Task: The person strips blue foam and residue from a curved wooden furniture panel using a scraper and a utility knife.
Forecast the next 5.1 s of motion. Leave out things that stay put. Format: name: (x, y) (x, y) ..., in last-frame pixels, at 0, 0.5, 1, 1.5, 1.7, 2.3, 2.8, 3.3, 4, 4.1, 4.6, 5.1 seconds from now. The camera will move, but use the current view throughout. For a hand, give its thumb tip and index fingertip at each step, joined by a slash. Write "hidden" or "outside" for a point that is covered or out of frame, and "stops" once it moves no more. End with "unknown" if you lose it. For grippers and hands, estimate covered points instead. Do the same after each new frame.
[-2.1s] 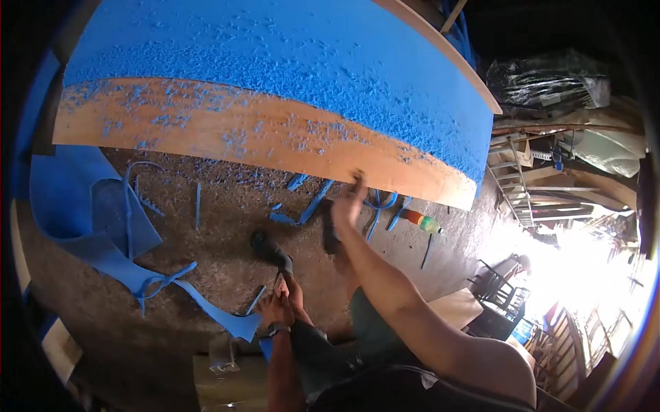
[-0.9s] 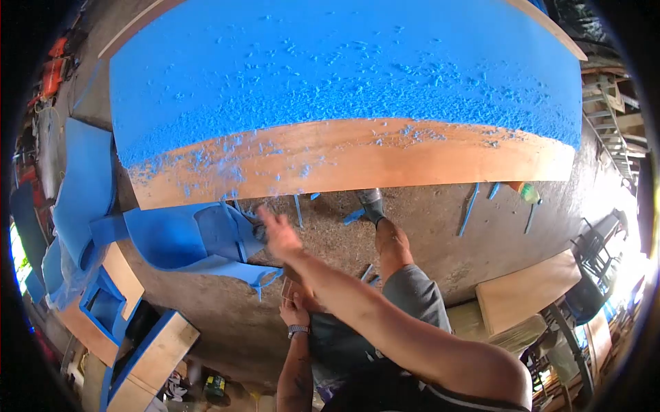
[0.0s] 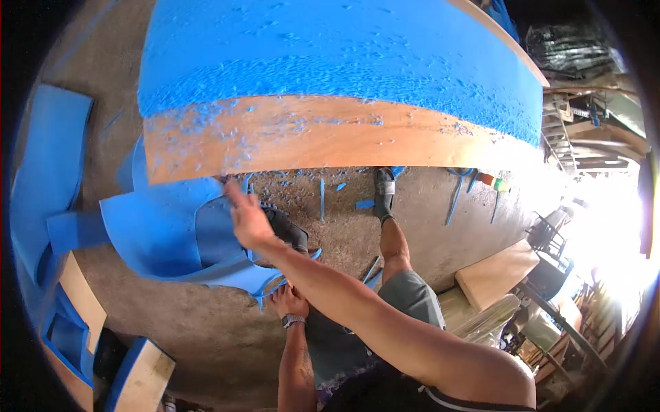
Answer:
utility knife with dark handle: (223, 181) (185, 186) (231, 180) (263, 178) (339, 152) (123, 193) (125, 195) (182, 177) (240, 124) (274, 113) (311, 78) (300, 47)
reddish-brown square scraper pad: (290, 284) (282, 278) (274, 272) (253, 264) (234, 281) (211, 283) (195, 285) (198, 278) (201, 277) (200, 277) (200, 272) (198, 267)
left hand: (298, 285)/(292, 283) (291, 285)/(284, 281) (281, 273)/(276, 276) (259, 272)/(256, 272) (241, 286)/(238, 282) (207, 287)/(204, 286) (197, 287)/(197, 285) (199, 285)/(198, 286) (202, 283)/(200, 283) (202, 284)/(200, 283) (204, 280)/(201, 280) (202, 272)/(201, 266)
right hand: (258, 206)/(253, 177) (213, 208)/(206, 181) (253, 201)/(251, 180) (266, 203)/(263, 176) (302, 161)/(300, 149) (137, 214)/(136, 190) (136, 212)/(136, 189) (163, 209)/(164, 183) (217, 143)/(230, 125) (238, 122)/(249, 114) (276, 94)/(280, 84) (255, 66)/(263, 52)

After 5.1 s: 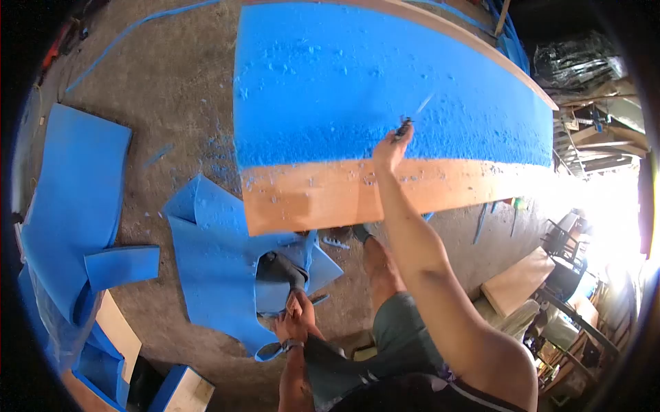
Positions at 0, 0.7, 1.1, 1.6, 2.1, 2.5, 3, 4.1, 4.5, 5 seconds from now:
utility knife with dark handle: (406, 125) (256, 125) (387, 170) (492, 164) (494, 171) (480, 159) (503, 161) (528, 175) (539, 164) (548, 168)
reddish-brown square scraper pad: (293, 306) (317, 290) (325, 253) (336, 244) (332, 224) (353, 202) (448, 96) (446, 88) (480, 129) (496, 116)
left hand: (300, 310)/(293, 304) (330, 295)/(319, 291) (334, 255)/(327, 256) (344, 244)/(330, 245) (342, 225)/(326, 225) (364, 202)/(346, 199) (456, 99)/(440, 95) (453, 90)/(440, 95) (486, 129)/(472, 129) (502, 115)/(489, 117)
right hand: (366, 136)/(371, 122) (282, 132)/(279, 118) (393, 182)/(389, 167) (490, 167)/(485, 167) (494, 179)/(493, 182) (489, 170)/(486, 168) (510, 171)/(507, 167) (530, 182)/(528, 181) (539, 167)/(535, 168) (549, 171)/(547, 170)

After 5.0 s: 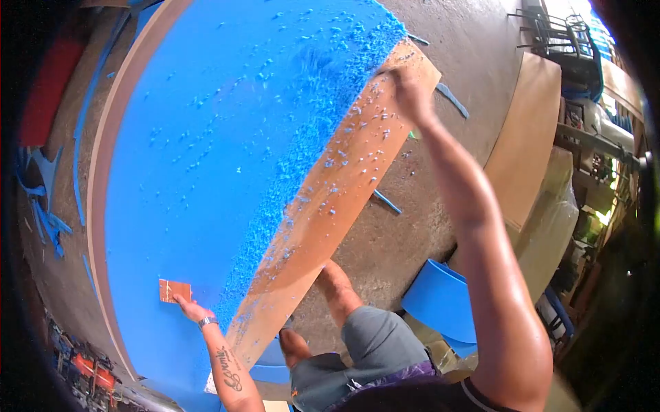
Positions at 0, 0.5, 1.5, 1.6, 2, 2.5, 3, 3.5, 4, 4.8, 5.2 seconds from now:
utility knife with dark handle: (384, 72) (398, 66) (347, 115) (249, 211) (419, 21) (439, 14) (451, 42) (302, 318) (318, 309) (370, 212) (346, 232)
reddish-brown square scraper pad: (175, 291) (175, 294) (177, 291) (179, 291) (179, 291) (179, 293) (178, 293) (177, 293) (266, 387) (306, 383) (313, 366)
left hand: (172, 294)/(179, 288) (170, 293)/(178, 289) (174, 295)/(181, 288) (174, 293)/(181, 287) (175, 293)/(181, 287) (174, 294)/(182, 289) (175, 294)/(180, 288) (174, 302)/(182, 291) (266, 390)/(266, 383) (305, 386)/(307, 380) (311, 370)/(314, 365)
right hand: (392, 79)/(389, 77) (411, 76)/(407, 70) (351, 136)/(350, 125) (275, 209)/(266, 204) (419, 42)/(419, 47) (434, 19)/(442, 30) (441, 49)/(447, 54) (329, 304)/(317, 298) (318, 326)/(318, 318) (360, 231)/(360, 231) (361, 231)/(360, 223)

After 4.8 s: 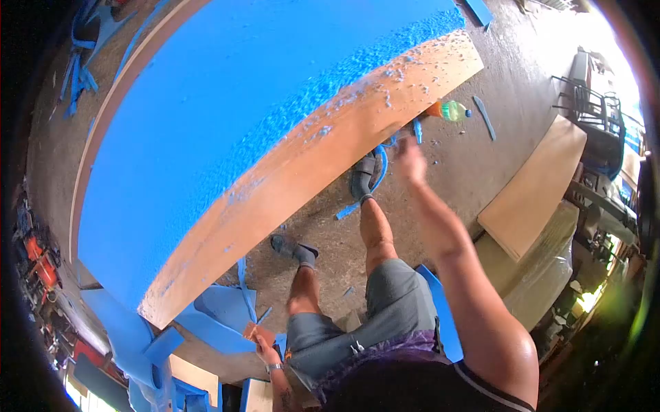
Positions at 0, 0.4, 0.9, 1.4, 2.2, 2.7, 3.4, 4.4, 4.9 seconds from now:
utility knife with dark handle: (404, 137) (367, 155) (432, 113) (480, 90) (451, 58) (482, 78) (484, 99) (272, 224) (240, 258)
reddish-brown square scraper pad: (258, 334) (284, 300) (311, 253) (327, 232) (339, 225) (326, 241) (333, 252) (314, 364) (340, 370)
left hand: (256, 336)/(260, 333) (276, 304)/(281, 305) (304, 259)/(300, 265) (320, 240)/(310, 249) (335, 233)/(324, 247) (317, 248)/(313, 256) (331, 255)/(318, 255) (315, 364)/(322, 359) (338, 373)/(346, 368)
right hand: (390, 152)/(389, 156) (393, 149)/(393, 144) (453, 111)/(452, 109) (486, 83)/(486, 83) (475, 57)/(477, 61) (488, 73)/(488, 79) (490, 90)/(490, 97) (266, 254)/(271, 251) (229, 300)/(228, 289)

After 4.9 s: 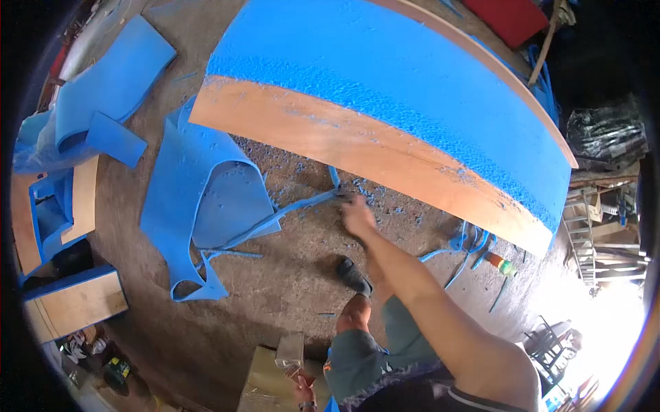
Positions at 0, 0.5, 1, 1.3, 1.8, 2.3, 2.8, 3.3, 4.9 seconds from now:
utility knife with dark handle: (344, 196) (310, 176) (289, 168) (274, 203) (422, 326) (470, 225) (479, 105) stops
reddish-brown square scraper pad: (299, 374) (275, 353) (227, 338) (205, 308) (189, 213) (303, 162) (399, 106) (427, 80) (427, 80)
left hand: (298, 375)/(303, 376) (271, 351)/(281, 354) (220, 335)/(234, 342) (198, 309)/(206, 317) (184, 222)/(183, 213) (318, 166)/(314, 172) (427, 100)/(419, 104) (408, 88)/(384, 77) unknown
right hand: (347, 207)/(353, 200) (286, 170)/(297, 164) (276, 163)/(286, 155) (265, 205)/(275, 197) (413, 359)/(406, 364) (501, 254)/(495, 250) (434, 310)/(440, 303) (395, 353)/(395, 350) unknown

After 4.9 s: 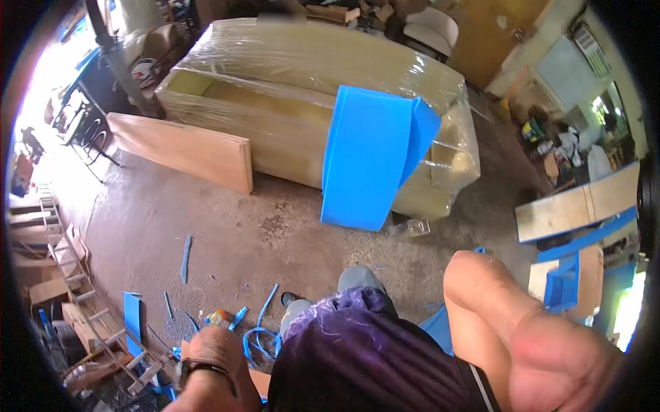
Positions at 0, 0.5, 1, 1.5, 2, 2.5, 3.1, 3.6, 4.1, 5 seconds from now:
large folded blue foam sheet: (373, 154) (373, 154) (373, 154) (373, 154) (389, 133) (418, 121) (390, 37) (224, 108) (300, 45) (279, 38)

